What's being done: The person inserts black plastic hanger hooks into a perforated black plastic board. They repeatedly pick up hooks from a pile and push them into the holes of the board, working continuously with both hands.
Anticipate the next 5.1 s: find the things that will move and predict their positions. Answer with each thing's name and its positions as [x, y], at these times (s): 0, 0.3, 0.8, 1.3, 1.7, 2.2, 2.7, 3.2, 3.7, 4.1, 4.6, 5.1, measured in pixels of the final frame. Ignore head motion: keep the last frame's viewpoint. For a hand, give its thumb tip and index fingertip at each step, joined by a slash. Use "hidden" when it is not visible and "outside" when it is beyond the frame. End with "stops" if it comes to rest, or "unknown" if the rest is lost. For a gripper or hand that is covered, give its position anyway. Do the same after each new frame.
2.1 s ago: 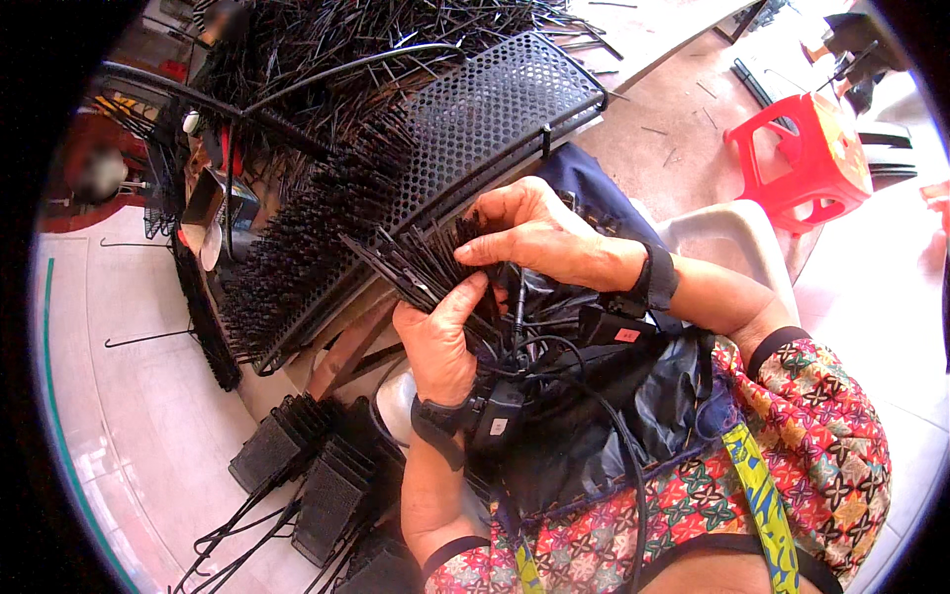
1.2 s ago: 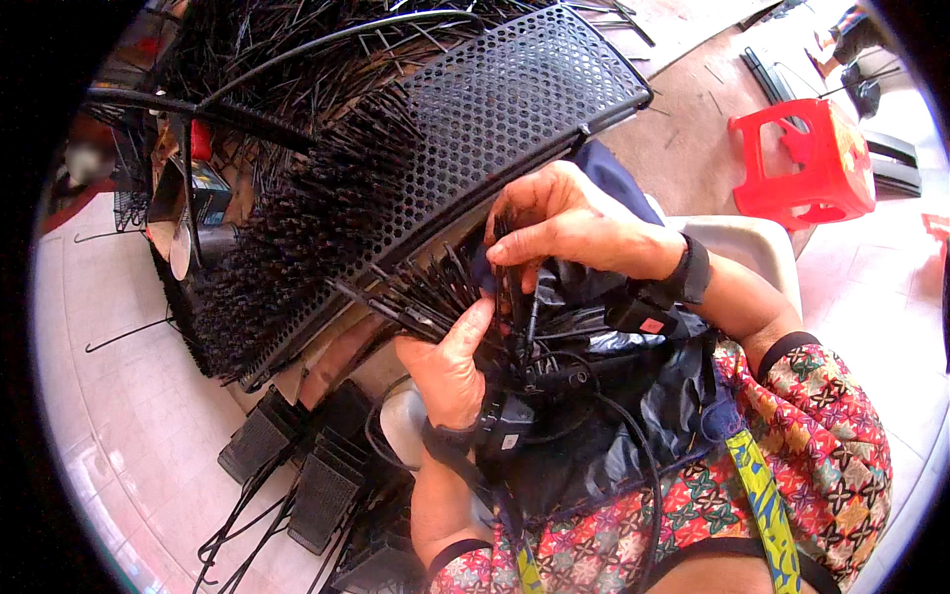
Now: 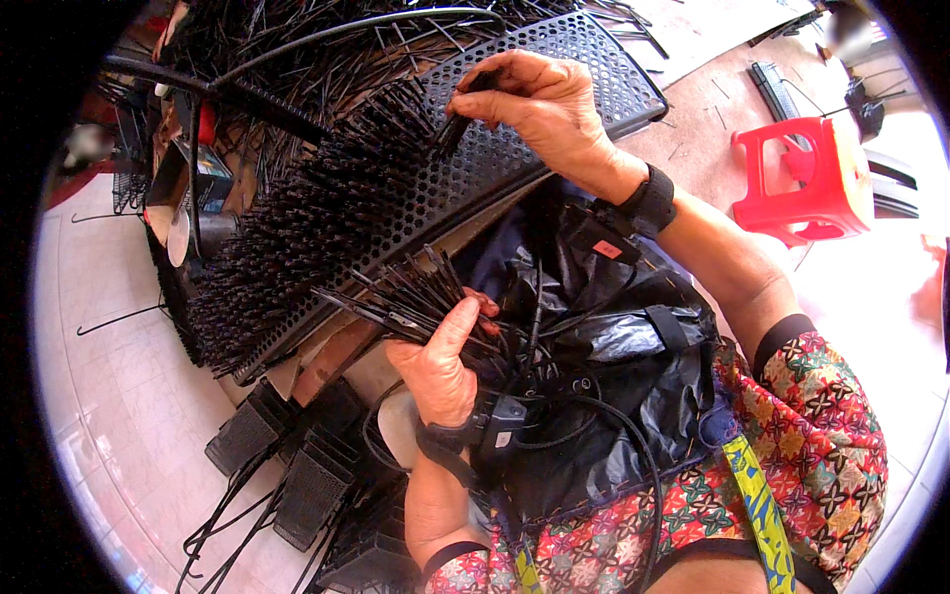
small bunch of black plastic sticks: [463, 114] [465, 110] [467, 112] [454, 116] [443, 113] [408, 146] [402, 140] hidden hidden hidden hidden hidden
small bunch of black plastic sticks: hidden hidden hidden hidden hidden hidden hidden hidden hidden hidden [518, 137] [460, 95]
left hand: [469, 299]/[466, 294] [467, 299]/[465, 293] [467, 300]/[464, 294] [468, 299]/[465, 293] [460, 296]/[460, 291] [459, 296]/[459, 291] [461, 295]/[463, 291] [465, 295]/[466, 288] [467, 296]/[467, 288] [478, 297]/[464, 273] [475, 301]/[472, 294] [471, 301]/[467, 298]
right hand: [456, 106]/[460, 88] [458, 103]/[463, 84] [465, 103]/[467, 84] [441, 143]/[440, 119] [437, 136]/[431, 113] [411, 165]/[411, 144] [408, 154]/[402, 140] [423, 146]/[434, 137] [418, 158]/[470, 126] [455, 295]/[458, 294] [508, 126]/[514, 123] [451, 74]/[463, 59]

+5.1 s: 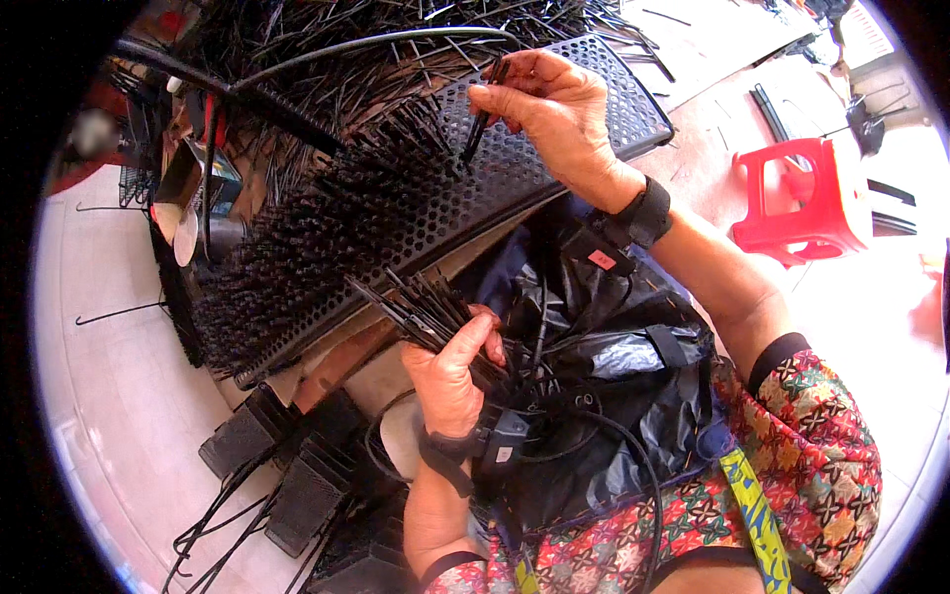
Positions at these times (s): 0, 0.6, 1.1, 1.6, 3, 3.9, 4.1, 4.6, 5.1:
large bundle of black plastic sticks: [433, 316] [434, 317] [435, 317] [434, 322] hidden hidden hidden [457, 321] [417, 323]
small bunch of black plastic sticks: [482, 114] [476, 129] [476, 127] [441, 153] hidden hidden hidden hidden hidden
small bunch of black plastic sticks: hidden hidden hidden hidden hidden hidden hidden [510, 299] [518, 233]
left hand: [484, 318]/[480, 314] [484, 319]/[480, 316] [485, 322]/[482, 316] [483, 324]/[482, 319] [486, 329]/[482, 319] [475, 322]/[462, 299] [478, 324]/[481, 308] [500, 326]/[494, 310] [456, 314]/[462, 312]
right hand: [475, 93]/[487, 78] [470, 127]/[478, 105] [466, 122]/[477, 96] [440, 162]/[449, 148] [479, 307]/[491, 292] [481, 307]/[475, 284] [488, 307]/[485, 294] [501, 296]/[493, 284] [528, 194]/[524, 195]

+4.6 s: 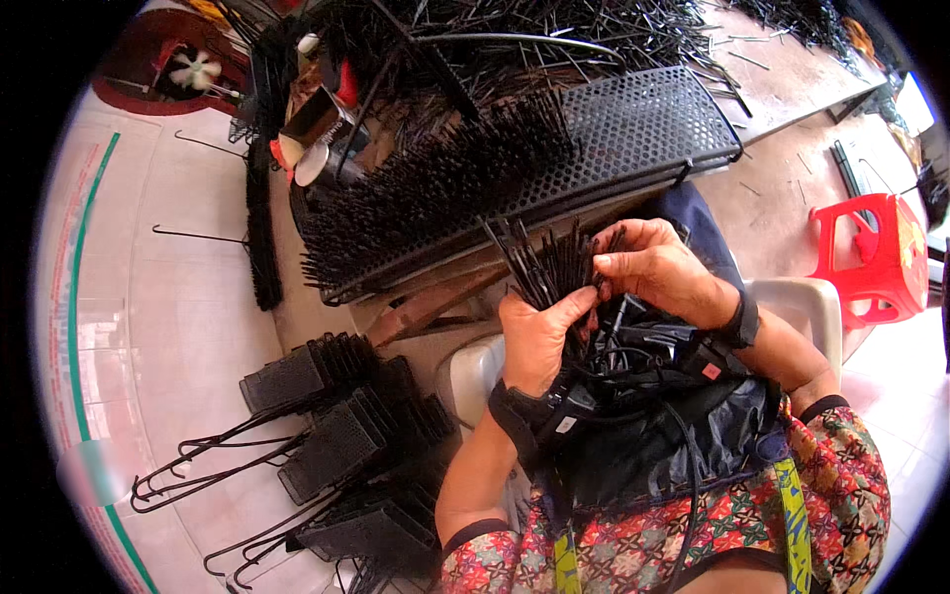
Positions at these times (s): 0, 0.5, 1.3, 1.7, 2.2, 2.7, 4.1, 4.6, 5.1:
large bundle of black plastic sticks: [554, 278] [515, 277] [512, 274] [509, 274] [512, 273] [512, 274] [530, 272] [522, 274] [497, 277]
small bunch of black plastic sticks: [604, 264] [619, 208] [591, 133] [563, 135] [545, 129] hidden hidden hidden hidden
small bunch of black plastic sticks: hidden hidden hidden hidden hidden hidden [575, 277] [580, 260] [576, 134]
left hand: [590, 290]/[588, 275] [551, 276]/[557, 277] [548, 278]/[550, 277] [547, 274]/[551, 278] [550, 276]/[554, 277] [552, 277]/[553, 276] [569, 280]/[570, 269] [562, 281]/[559, 273] [530, 272]/[529, 265]
right hand: [598, 259]/[591, 250] [632, 176]/[628, 179] [579, 133]/[581, 127] [557, 150]/[564, 139] [549, 132]/[550, 121] [533, 152]/[525, 142] [566, 265]/[566, 272] [578, 237]/[578, 240] [574, 131]/[576, 130]

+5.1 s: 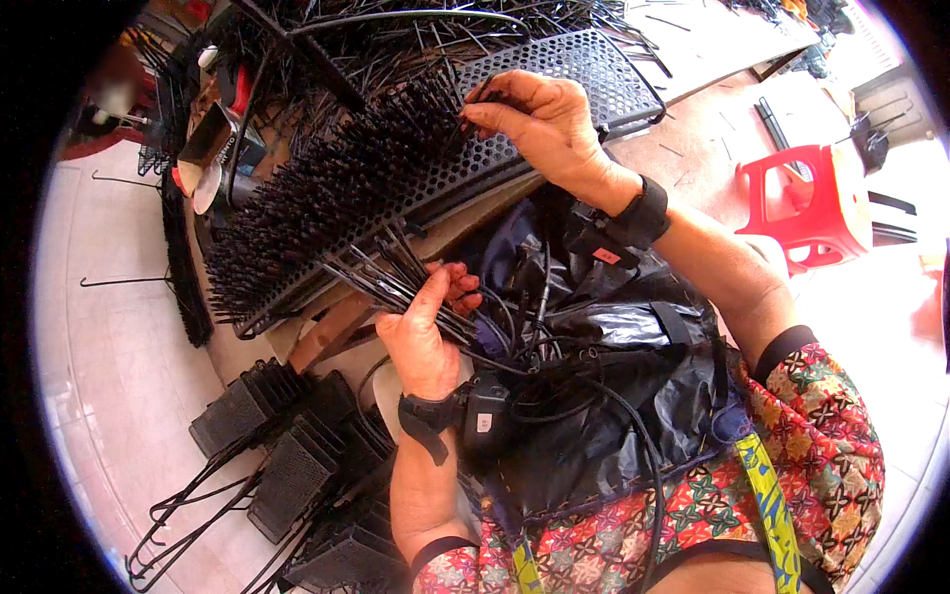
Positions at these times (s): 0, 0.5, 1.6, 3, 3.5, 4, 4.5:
small bunch of black plastic sticks: [472, 116] [464, 116] [419, 126] [426, 125] [423, 125] hidden hidden
right hand: [470, 112]/[473, 111] [464, 125]/[462, 115] [428, 145]/[414, 129] [427, 148]/[439, 131] [426, 140]/[423, 119] [422, 148]/[412, 140] [436, 145]/[438, 129]

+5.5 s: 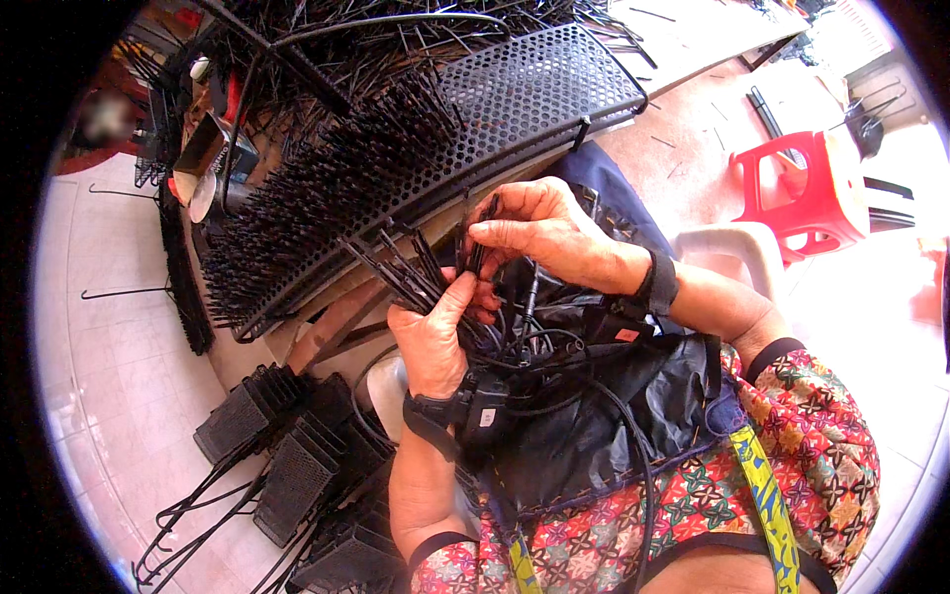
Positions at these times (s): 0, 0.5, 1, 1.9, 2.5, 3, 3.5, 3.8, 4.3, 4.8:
large bundle of black plastic sticks: [420, 282] [384, 294] [381, 291] [383, 288] [382, 282] [387, 277] [433, 272] [430, 274] [431, 255] [433, 276]
small bunch of black plastic sticks: [479, 242] [474, 138] [452, 140] [410, 161] [380, 163] hidden hidden hidden hidden hidden
black plastic stick: hidden hidden hidden hidden hidden hidden [471, 231] [484, 125] hidden hidden
left hand: [469, 275]/[463, 273] [412, 268]/[412, 268] [412, 269]/[411, 266] [410, 267]/[424, 264] [415, 261]/[421, 258] [418, 256]/[424, 255] [473, 265]/[474, 267] [467, 266]/[463, 270] [476, 249]/[474, 253] [474, 264]/[472, 268]
right hand: [478, 233]/[472, 232] [495, 113]/[488, 113] [456, 126]/[455, 116] [412, 167]/[409, 157] [387, 168]/[385, 153] [416, 168]/[408, 157] [457, 188]/[460, 189] [482, 90]/[490, 90] [427, 127]/[435, 107] [430, 154]/[443, 130]

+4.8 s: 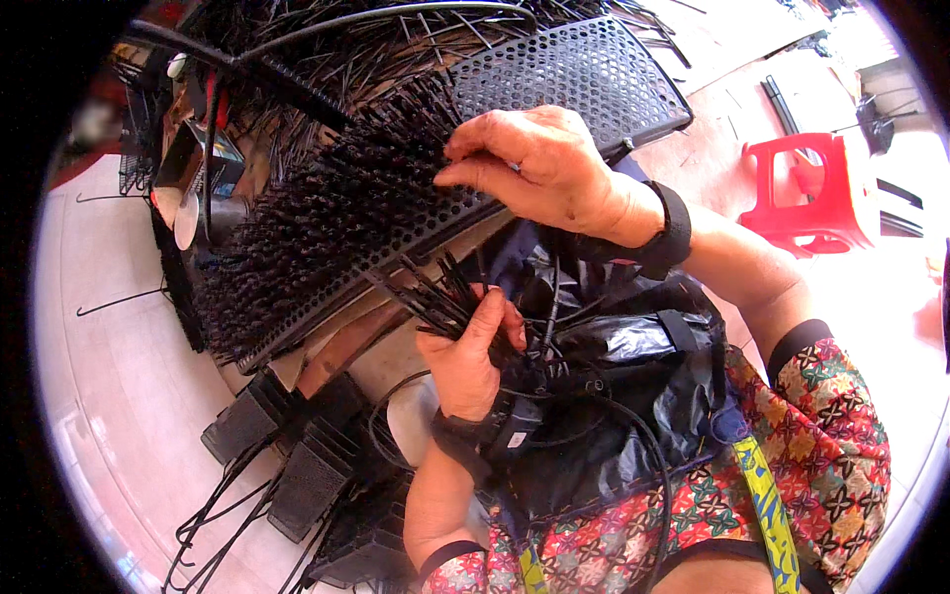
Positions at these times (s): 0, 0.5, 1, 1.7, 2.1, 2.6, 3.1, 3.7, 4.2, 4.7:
large bundle of black plastic sticks: [448, 306] [452, 302] [464, 311] [471, 306] [470, 304] [449, 304] stops
small bunch of black plastic sticks: hidden hidden hidden hidden hidden [522, 257] [520, 119] [464, 129] hidden hidden
left hand: [493, 293]/[489, 295] [498, 292]/[494, 295] [513, 302]/[511, 298] [523, 311]/[520, 306] [517, 306]/[517, 301] [502, 294]/[504, 288] [499, 298]/[500, 293] [497, 297]/[498, 292] [496, 300]/[500, 293] [505, 291]/[501, 276]
right hand: [445, 183]/[459, 155] [461, 213]/[487, 190] [520, 120]/[533, 110] [471, 187]/[476, 171] [436, 194]/[457, 164] [523, 209]/[520, 223] [541, 83]/[531, 85] [466, 149]/[463, 131] [467, 167]/[483, 146] [494, 255]/[493, 257]

